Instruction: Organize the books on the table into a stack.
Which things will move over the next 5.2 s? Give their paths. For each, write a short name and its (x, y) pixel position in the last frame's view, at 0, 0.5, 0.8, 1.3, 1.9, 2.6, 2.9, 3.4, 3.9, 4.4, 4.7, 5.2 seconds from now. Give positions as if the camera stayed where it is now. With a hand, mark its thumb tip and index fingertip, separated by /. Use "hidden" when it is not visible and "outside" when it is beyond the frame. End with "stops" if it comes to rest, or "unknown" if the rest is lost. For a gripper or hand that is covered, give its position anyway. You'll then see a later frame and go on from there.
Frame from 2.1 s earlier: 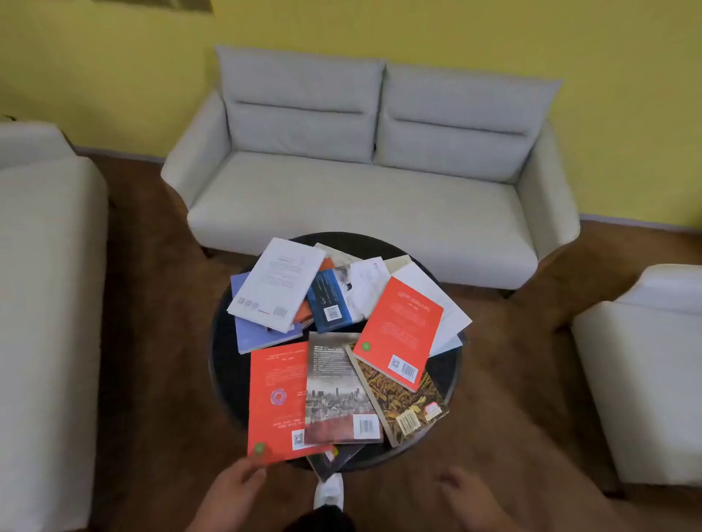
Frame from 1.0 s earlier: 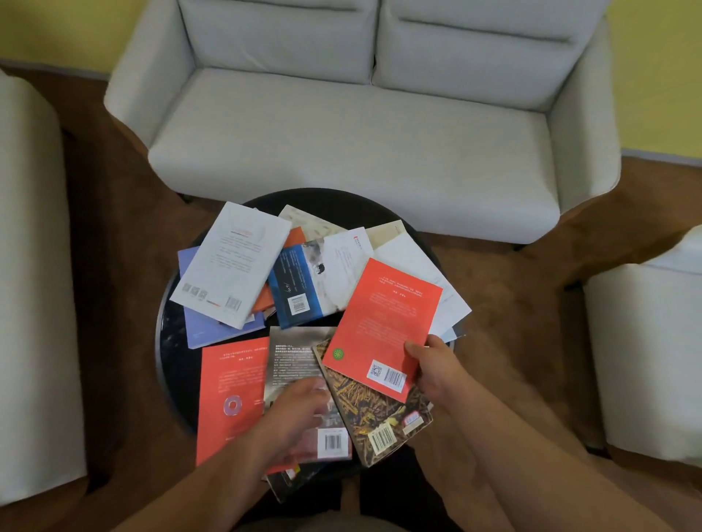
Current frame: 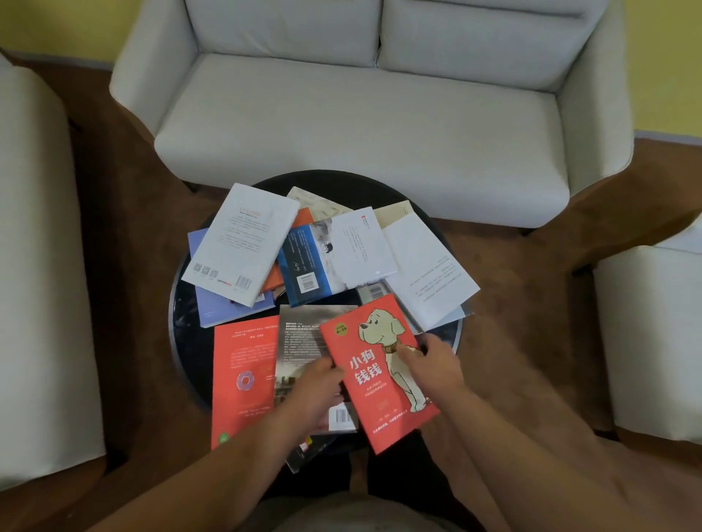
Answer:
red book with cartoon dog: (381, 371) (396, 378) (375, 380) (331, 387) (343, 390) (305, 457) (292, 410) (304, 397) (300, 385) (306, 408) (299, 416) (308, 406)
brown and gold patterned book: (361, 360) (344, 338) (328, 338) (286, 342) (286, 363) (286, 401) (254, 375) (260, 345) (288, 310) (305, 376) (301, 385) (315, 344)
gray book with cityscape photo: (308, 356) (313, 368) (306, 371) hidden hidden (283, 387) (257, 356) (265, 329) (293, 291) (308, 352) (302, 358) (323, 325)
red book with blue ring emblem: (246, 381) (246, 381) (246, 381) (247, 373) (251, 379) (255, 338) (228, 353) (266, 301) (292, 273) (322, 338) (298, 349) (318, 323)
left hand: (356, 366)/(359, 365) (304, 377)/(293, 355) (296, 382)/(291, 352) (282, 388)/(291, 360) (218, 402)/(220, 380) (238, 319)/(258, 300) (259, 336)/(283, 327) (223, 370)/(245, 348) (277, 390)/(275, 338) (284, 424)/(275, 361) (276, 439)/(262, 349) (292, 405)/(288, 359)
right hand: (396, 348)/(399, 351) (414, 362)/(402, 365) (392, 369)/(382, 363) (346, 369)/(347, 359) (356, 367)/(359, 359) (315, 431)/(290, 386) (304, 394)/(286, 339) (311, 383)/(314, 340) (319, 379)/(325, 338) (336, 407)/(348, 346) (333, 430)/(337, 350) (329, 403)/(347, 353)

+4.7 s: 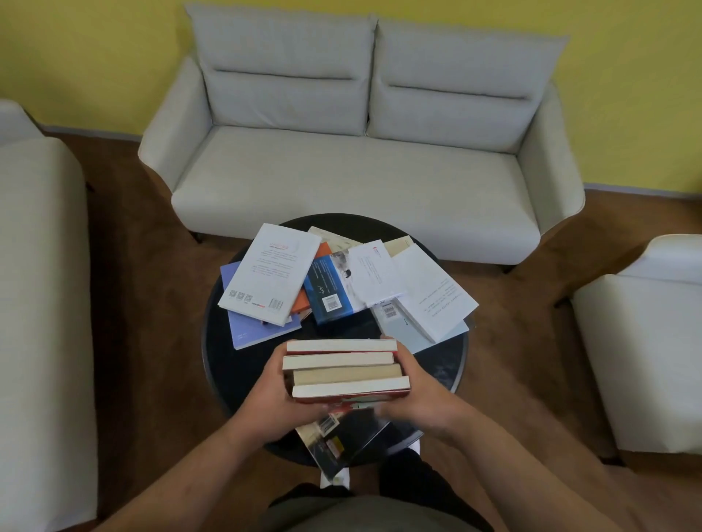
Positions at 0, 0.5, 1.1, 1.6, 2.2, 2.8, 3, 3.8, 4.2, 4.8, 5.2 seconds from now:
red book with cartoon dog: (351, 395) (351, 390) (429, 441) (429, 436) (400, 432) (351, 426) (351, 427) (349, 418) (348, 416) (346, 403) (345, 403)
brown and gold patterned book: (347, 374) (354, 343) hidden hidden hidden hidden hidden hidden hidden hidden hidden
gray book with cityscape photo: (339, 360) (354, 334) hidden hidden hidden hidden hidden hidden hidden hidden hidden
red book with blue ring emblem: (341, 346) (354, 326) hidden hidden hidden hidden hidden hidden hidden hidden hidden
black and tan book: (341, 437) (341, 437) (345, 408) (333, 403) (325, 411) hidden hidden hidden hidden hidden hidden
left hand: (338, 409)/(314, 344) (343, 388)/(330, 357) (326, 418)/(304, 391) (305, 382)/(303, 349) (319, 399)/(313, 362) (312, 360)/(325, 391) (327, 369)/(343, 390) (316, 341)/(337, 358) (315, 414)/(330, 419) (326, 406)/(333, 403) (325, 403)/(332, 402)
right hand: (376, 413)/(373, 345) (371, 389)/(378, 352) (443, 417)/(445, 407) (435, 405)/(437, 392) (410, 407)/(407, 401) (393, 393)/(378, 398) (388, 391)/(374, 397) (384, 344)/(369, 356) (391, 413)/(377, 415) (377, 407)/(372, 395) (376, 400)/(374, 389)

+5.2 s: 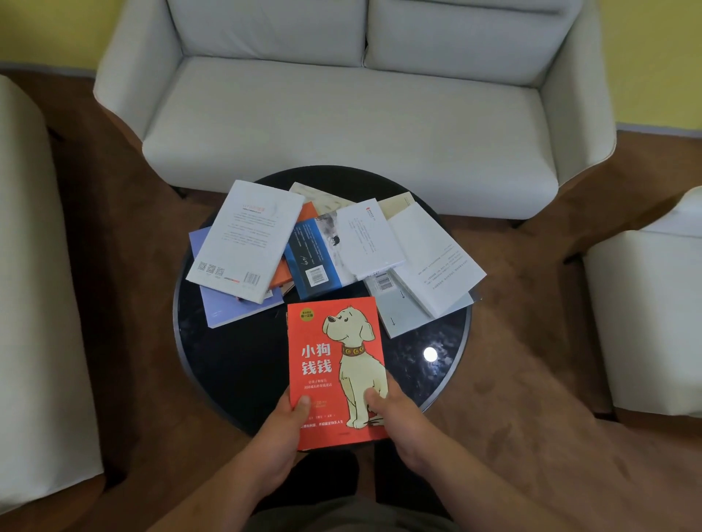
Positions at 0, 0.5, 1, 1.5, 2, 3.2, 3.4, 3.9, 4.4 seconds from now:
red book with cartoon dog: (339, 371) (331, 400) (331, 400) (331, 400) (331, 400) (331, 400) (331, 400) (331, 400) hidden
blue and white book: (342, 248) (342, 248) (348, 243) (359, 231) (358, 278) (369, 443) outside stops
white book with balance scales drawing: (432, 260) (432, 260) (428, 263) (428, 266) (447, 296) (460, 350) (472, 332) (396, 377) (363, 369)
left hand: (309, 393)/(317, 387) (316, 279)/(309, 264) (312, 267)/(284, 265) (331, 253)/(323, 254) (329, 306)/(327, 300) (305, 423)/(295, 412) (320, 361)/(311, 351) (355, 386)/(361, 343) (330, 376)/(317, 371)
right hand: (366, 387)/(364, 373) (390, 352)/(382, 354) (436, 265)/(451, 260) (439, 268)/(457, 265) (466, 289)/(467, 293) (485, 350)/(483, 344) (498, 356)/(502, 336) (462, 358)/(455, 319) (394, 353)/(383, 340)

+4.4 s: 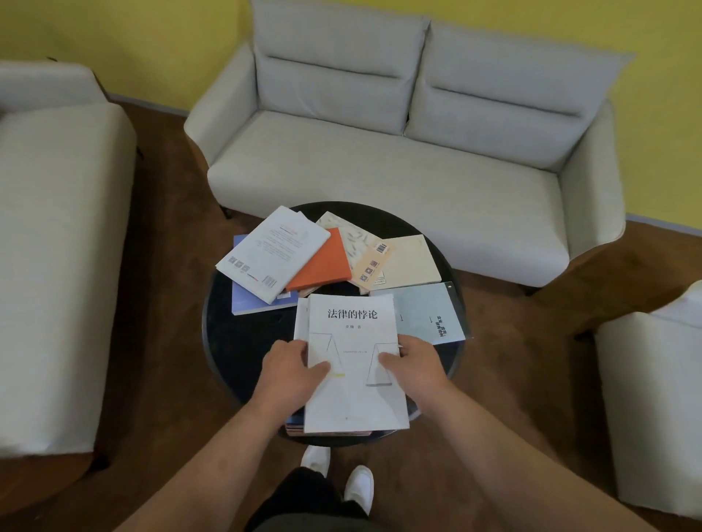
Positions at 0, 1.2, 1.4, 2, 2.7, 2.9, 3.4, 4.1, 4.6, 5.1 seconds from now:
white book with balance scales drawing: (354, 362) (333, 358) (336, 355) (335, 366) (334, 377) (336, 383) (345, 402) stops
white book with QR codes: (273, 253) (273, 253) (273, 253) (273, 253) (273, 253) (273, 253) (276, 258) (277, 271) (254, 259) (295, 336)
orange book with black band: (325, 262) (325, 262) (325, 262) (325, 262) (325, 262) (325, 262) (325, 262) (330, 267) (328, 249) (401, 271)
left hand: (325, 360)/(315, 356) (332, 429)/(318, 361) (319, 407)/(306, 355) (302, 430)/(296, 374) (312, 327)/(309, 310) (313, 329)/(311, 310) (244, 262)/(218, 261) (244, 283)/(247, 285) (224, 272)/(233, 273) (259, 366)/(270, 364)
right hand: (383, 353)/(376, 343) (339, 439)/(359, 360) (352, 417)/(361, 357) (351, 423)/(361, 375) (357, 341)/(358, 323) (356, 340)/(369, 316) (309, 309)/(317, 299) (327, 262)/(340, 264) (339, 238)/(345, 238) (435, 271)/(439, 270)

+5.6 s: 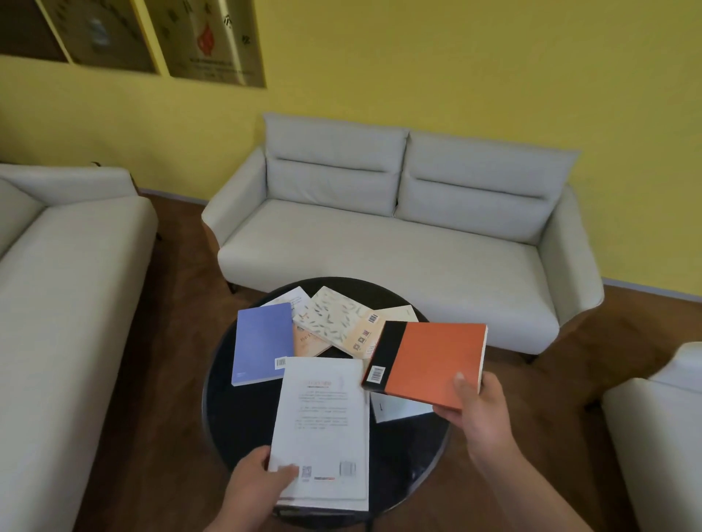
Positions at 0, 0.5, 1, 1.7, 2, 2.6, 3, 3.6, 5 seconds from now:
white book with QR codes: (321, 426) (328, 361) stops
orange book with black band: (426, 362) (403, 361) (369, 368) (330, 441) (328, 438) (329, 450) (343, 471) stops
periwinkle blue book: (263, 343) (263, 343) (263, 343) (263, 343) (263, 343) (263, 343) (263, 343) (265, 351) (299, 399)
white and peach book with fish pattern: (341, 321) (341, 321) (341, 321) (341, 321) (341, 321) (341, 321) (341, 321) (337, 321) (385, 341)
left hand: (299, 471)/(290, 462) (377, 422)/(359, 354) (340, 370)/(349, 363) (312, 432)/(283, 406) (301, 412)/(303, 397) (301, 426)/(293, 421) (252, 366)/(254, 370) (262, 347)/(241, 363) (287, 389)/(285, 385)
right hand: (454, 368)/(462, 366) (429, 360)/(435, 351) (404, 363)/(397, 364) (354, 438)/(357, 438) (354, 429)/(354, 405) (322, 411)/(324, 380) (343, 341)/(343, 333) (346, 316)/(361, 309) (396, 342)/(402, 335)

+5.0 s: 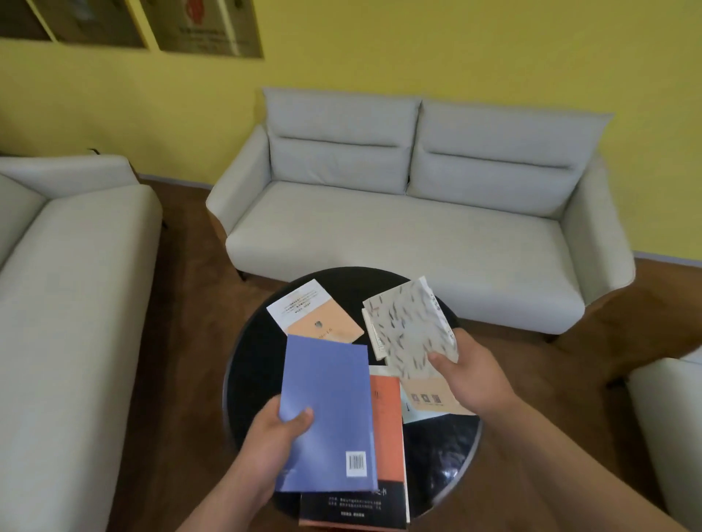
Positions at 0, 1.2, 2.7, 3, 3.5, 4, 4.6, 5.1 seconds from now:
periwinkle blue book: (327, 412) outside hidden hidden hidden hidden hidden hidden
white and peach book with fish pattern: (418, 349) (395, 400) (358, 438) (358, 439) (354, 440) (364, 450) (359, 441) (359, 441)
left hand: (314, 404)/(311, 398) (386, 411)/(390, 379) (315, 395)/(334, 397) (317, 407)/(352, 433) (333, 396)/(327, 384) (342, 393)/(333, 370) (325, 353)/(321, 353) (323, 336)/(293, 350)
right hand: (430, 350)/(435, 340) (446, 416)/(445, 396) (390, 424)/(393, 395) (391, 415)/(380, 418) (379, 415)/(388, 394) (382, 412)/(391, 391) (409, 373)/(406, 379) (415, 331)/(447, 331)

